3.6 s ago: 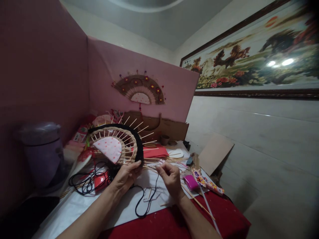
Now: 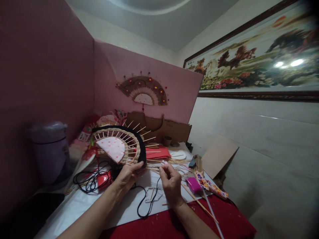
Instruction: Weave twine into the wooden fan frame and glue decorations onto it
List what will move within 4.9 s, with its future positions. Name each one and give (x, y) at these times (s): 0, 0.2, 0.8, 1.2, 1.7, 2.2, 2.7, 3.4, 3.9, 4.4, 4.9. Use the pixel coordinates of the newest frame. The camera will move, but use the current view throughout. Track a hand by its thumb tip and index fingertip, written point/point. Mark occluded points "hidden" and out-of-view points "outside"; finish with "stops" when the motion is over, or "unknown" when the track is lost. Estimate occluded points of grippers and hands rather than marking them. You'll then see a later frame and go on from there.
right hand: (160, 168)/(161, 174) (158, 168)/(158, 173) (157, 166)/(156, 170) (156, 168)/(154, 171) (157, 168)/(156, 172) (159, 164)/(160, 170) stops

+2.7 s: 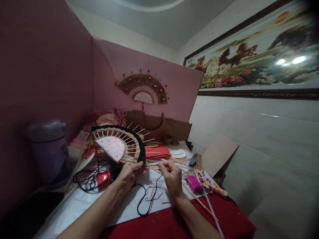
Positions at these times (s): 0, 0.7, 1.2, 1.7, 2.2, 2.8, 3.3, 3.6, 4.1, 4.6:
right hand: (159, 163)/(160, 169) (160, 162)/(161, 168) (160, 161)/(161, 168) (160, 161)/(161, 167) (162, 162)/(162, 168) (148, 167)/(151, 171) (146, 162)/(147, 163) (146, 161)/(148, 163) (148, 158)/(149, 162) (155, 155)/(156, 160)

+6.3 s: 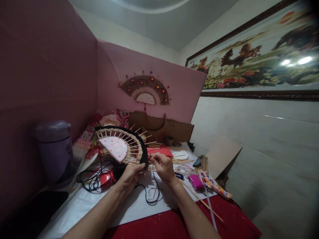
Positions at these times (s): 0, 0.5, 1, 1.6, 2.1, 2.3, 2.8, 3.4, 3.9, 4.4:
left hand: (147, 164)/(147, 157) (145, 161)/(146, 158) (147, 163)/(147, 159) (149, 162)/(148, 158) (147, 161)/(148, 158) (148, 161)/(149, 157) (147, 161)/(147, 157) (146, 159)/(146, 156) stops
right hand: (152, 158)/(151, 162) (150, 158)/(150, 163) (158, 151)/(157, 154) (152, 159)/(154, 165) (148, 164)/(150, 167) (148, 166)/(150, 169) (147, 166)/(148, 171) (156, 161)/(153, 165) (151, 165)/(147, 167) (150, 169)/(146, 172)

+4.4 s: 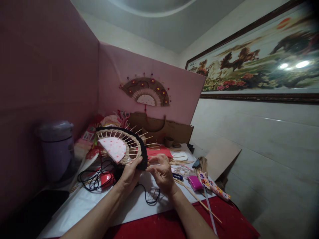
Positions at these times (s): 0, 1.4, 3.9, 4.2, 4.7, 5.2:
woven wooden fan frame: (122, 145) (122, 145) (98, 150) (121, 170) (148, 174) (150, 175)
black twine: (145, 193) (146, 193) hidden hidden (96, 178) (114, 184)
right hand: (150, 169)/(147, 172) (151, 165)/(149, 169) (133, 168)/(129, 164) (156, 163)/(149, 159) (156, 152)/(152, 158) (159, 155)/(157, 157)

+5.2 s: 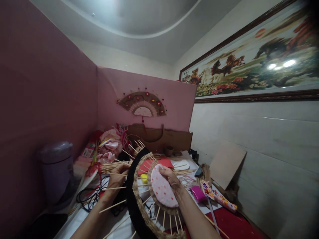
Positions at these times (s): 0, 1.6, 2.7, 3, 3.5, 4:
black twine: (114, 202) (118, 199) (119, 197) stops
left hand: (133, 170)/(132, 170) (118, 163)/(118, 163) (124, 167)/(127, 167) (123, 164)/(125, 165) (113, 154)/(123, 163) (125, 160)/(129, 167)
right hand: (157, 167)/(156, 169) (157, 168)/(156, 171) (159, 167)/(161, 171) (160, 167)/(161, 169) (161, 166)/(161, 168) (163, 164)/(163, 167)

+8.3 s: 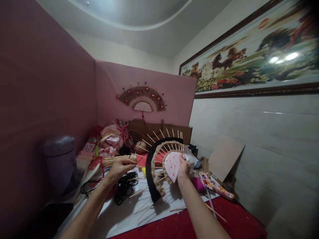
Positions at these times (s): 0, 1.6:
left hand: (137, 165)/(137, 166) (140, 174)/(143, 172)

